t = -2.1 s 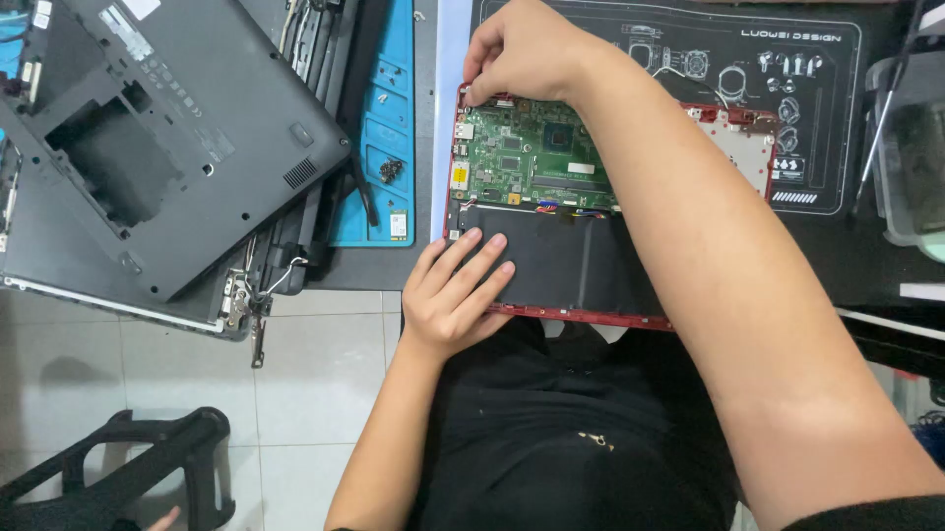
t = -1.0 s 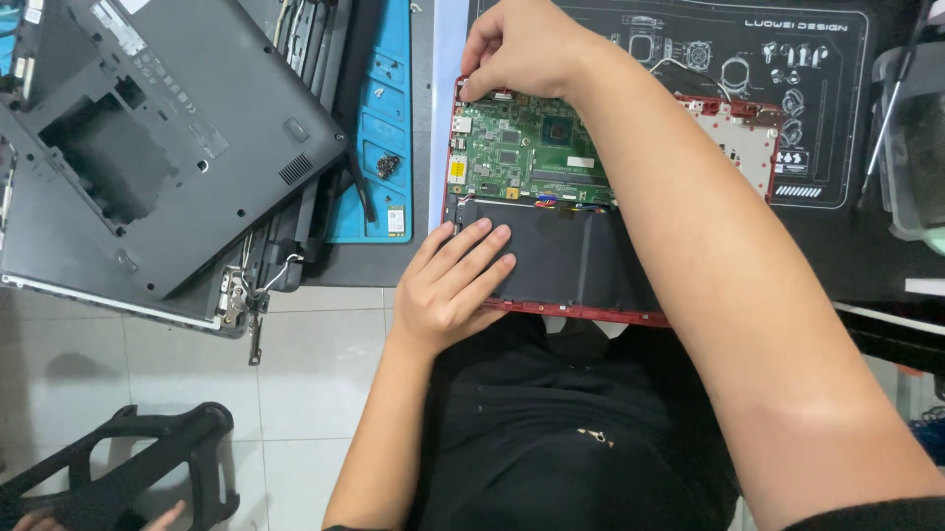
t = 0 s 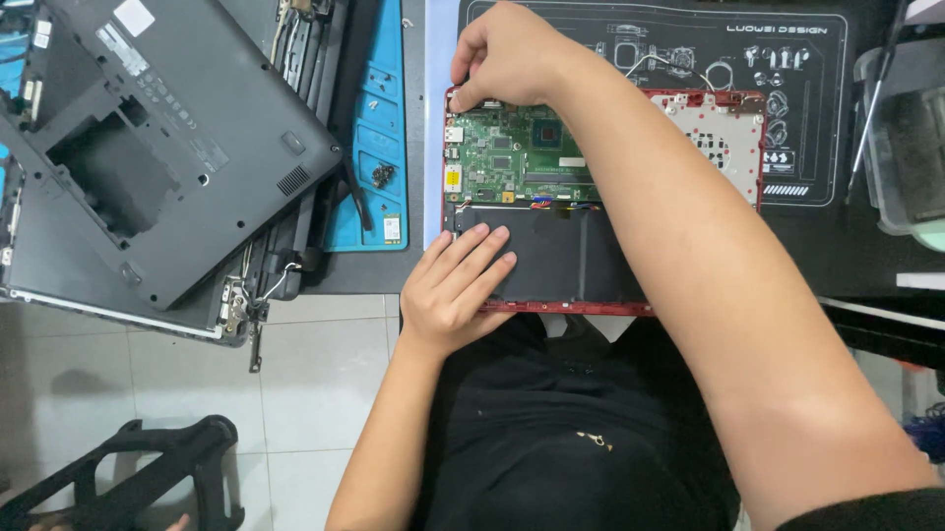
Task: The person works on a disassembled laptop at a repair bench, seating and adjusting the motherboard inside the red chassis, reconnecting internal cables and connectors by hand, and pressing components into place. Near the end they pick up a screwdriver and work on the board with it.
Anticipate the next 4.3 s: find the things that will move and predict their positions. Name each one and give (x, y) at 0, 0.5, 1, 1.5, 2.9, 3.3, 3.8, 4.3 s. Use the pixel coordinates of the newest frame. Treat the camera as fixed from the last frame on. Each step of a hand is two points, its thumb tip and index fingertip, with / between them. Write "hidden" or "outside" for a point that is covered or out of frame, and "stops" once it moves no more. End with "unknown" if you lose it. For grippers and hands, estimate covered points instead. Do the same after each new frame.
red laptop chassis with motherboard and battery: (601, 201) (600, 196) (600, 198) (599, 202) (599, 201) (598, 202) (598, 208) (584, 216)
thin black and white antenna cable: (667, 62) (655, 50) (699, 36) (692, 22) (656, 49) (655, 50) (661, 46) (671, 47)
left hand: (521, 294)/(508, 254) (521, 293)/(508, 252) (520, 297)/(504, 253) (522, 295)/(504, 254) (524, 298)/(502, 256) (530, 299)/(503, 257) (528, 302)/(502, 261) (520, 304)/(493, 268)
right hand: (457, 108)/(459, 81) (680, 60)/(684, 44) (693, 68)/(696, 59) (688, 77)/(691, 59) (686, 67)/(692, 52) (683, 70)/(686, 56) (694, 92)/(687, 68) (691, 96)/(691, 78)

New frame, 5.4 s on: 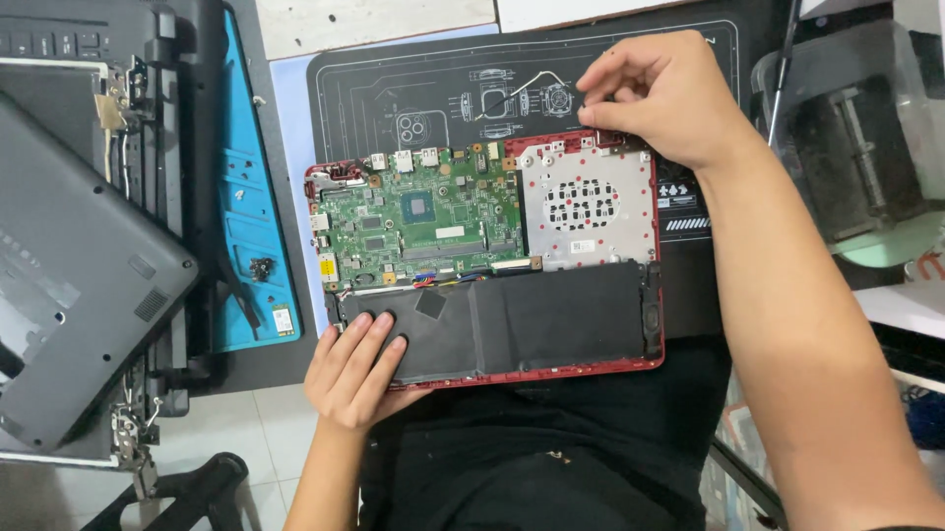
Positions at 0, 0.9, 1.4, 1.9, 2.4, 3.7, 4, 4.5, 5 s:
red laptop chassis with motherboard and battery: (489, 264) (489, 265) (488, 266) (487, 265) (487, 266) (490, 252) (494, 256) (499, 257) (481, 245)
thin black and white antenna cable: (543, 74) (532, 109) (527, 131) (528, 149) (519, 153) (497, 143) stops
left hand: (431, 371)/(397, 338) (429, 369)/(396, 338) (430, 371)/(398, 337) (431, 370)/(396, 338) (430, 372)/(397, 338) (436, 368)/(392, 322) (437, 376)/(390, 320) (442, 383)/(384, 327) (408, 391)/(364, 344)
right hand: (584, 117)/(584, 91) (584, 121)/(582, 99) (586, 126)/(584, 100) (582, 126)/(583, 100) (583, 122)/(586, 95) (669, 20)/(650, 32) (695, 6)/(669, 19) (708, 31)/(697, 25) (710, 122)/(702, 101)

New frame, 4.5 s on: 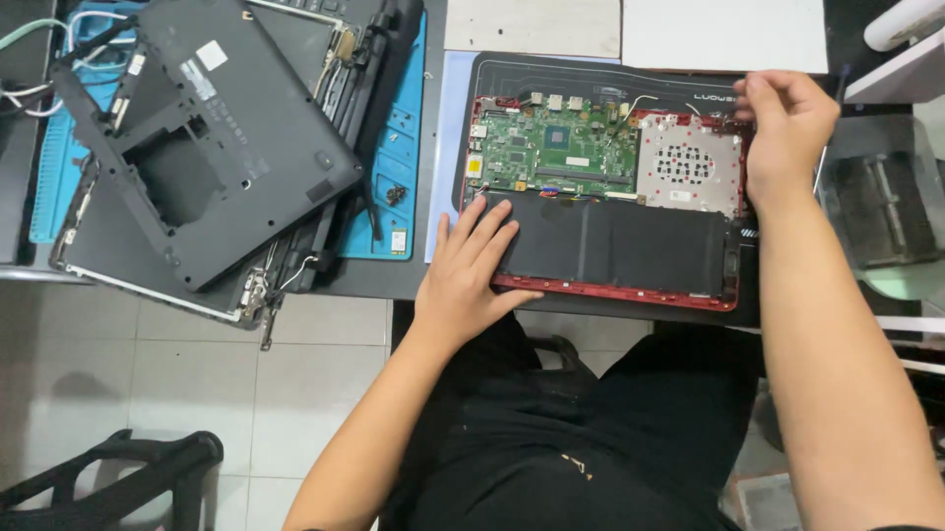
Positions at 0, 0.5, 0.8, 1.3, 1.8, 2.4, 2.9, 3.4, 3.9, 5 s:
left hand: (535, 295)/(512, 225) (519, 281)/(508, 220) (526, 122)/(510, 83) (477, 71)/(476, 49) (486, 92)/(492, 76) (483, 97)/(492, 81) (495, 94)/(503, 87) (476, 91)/(494, 81) (484, 95)/(492, 93) (488, 94)/(498, 91)
right hand: (754, 85)/(747, 82) (757, 132)/(752, 119) (762, 130)/(752, 127) (761, 130)/(751, 131) (761, 125)/(752, 126) (764, 122)/(754, 122) stops

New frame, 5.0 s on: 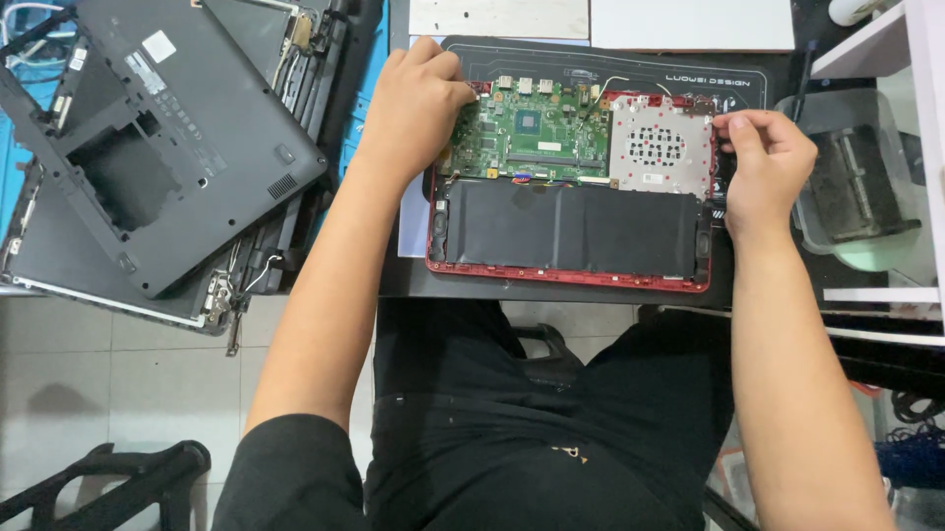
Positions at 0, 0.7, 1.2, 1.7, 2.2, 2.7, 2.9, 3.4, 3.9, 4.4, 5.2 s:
thin black and white antenna cable: (620, 78) (620, 78) (620, 78) (620, 78) (620, 78) (620, 78) (621, 82) (636, 64) (648, 84) (627, 93) (629, 84)
left hand: (461, 100)/(471, 97) (464, 111)/(463, 110) (474, 108)/(463, 116) (466, 141)/(470, 102) (489, 143)/(471, 100) (607, 109)/(586, 94) (604, 97)/(592, 91) (616, 72)/(609, 74) (625, 93)/(629, 82) (604, 117)/(629, 95) (592, 162)/(618, 92)
right hand: (737, 119)/(726, 120) (735, 123)/(724, 124) (734, 123)/(723, 124) (730, 124)/(721, 125) (728, 123)/(718, 125) (728, 121)/(718, 124) (726, 124)/(717, 127) (724, 126)/(716, 127) (694, 118)/(699, 98) (659, 121)/(657, 110) (657, 123)/(654, 109)

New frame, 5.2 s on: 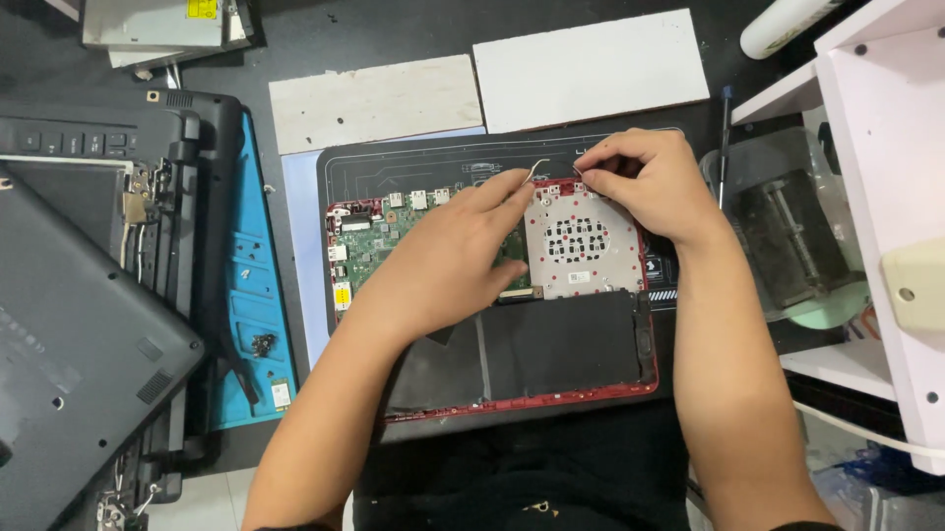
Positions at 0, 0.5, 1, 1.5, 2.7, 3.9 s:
thin black and white antenna cable: (542, 161) (544, 176) (540, 182) (574, 181) (568, 175) (574, 185)
left hand: (512, 269)/(528, 185) (527, 228)/(537, 198) (496, 219)/(513, 201) (551, 191)/(558, 176) (523, 181)/(543, 167) (538, 195)/(548, 193)
right hand: (586, 179)/(580, 163) (591, 178)/(579, 169) (601, 178)/(582, 172) (603, 183)/(584, 174) (600, 179)/(587, 175) (598, 183)/(584, 185)

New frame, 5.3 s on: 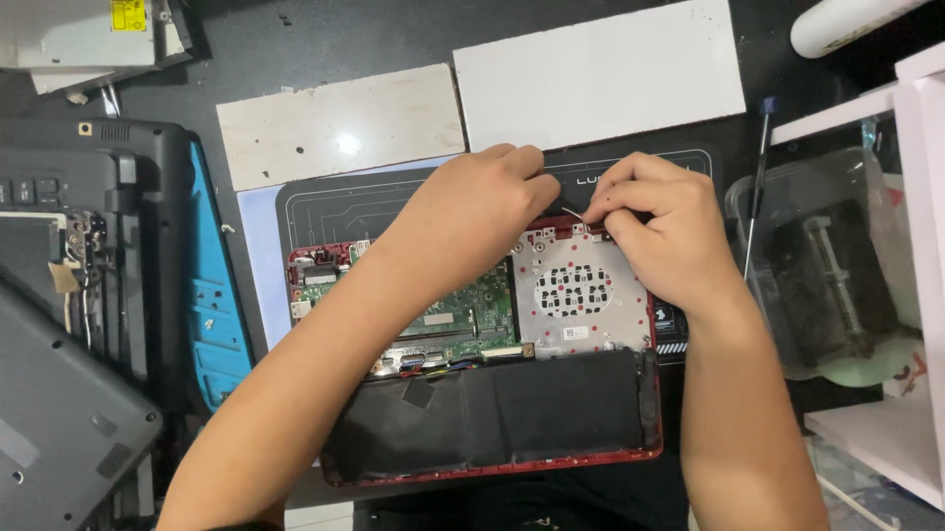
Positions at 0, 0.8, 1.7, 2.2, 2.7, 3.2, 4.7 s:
thin black and white antenna cable: (565, 211) (562, 240) (544, 226) (532, 228) (529, 241) (534, 230) (537, 240)
left hand: (521, 212)/(526, 207) (519, 273)/(543, 242) (503, 251)/(519, 221) (495, 279)/(507, 243) (504, 298)/(515, 263) (498, 253)/(510, 227) (508, 311)/(528, 262)
right hand: (618, 211)/(593, 207) (604, 225)/(586, 217) (587, 230)/(576, 216) (578, 238)/(572, 219) (575, 242)/(555, 229) (577, 234)/(571, 219) (587, 232)/(570, 222)

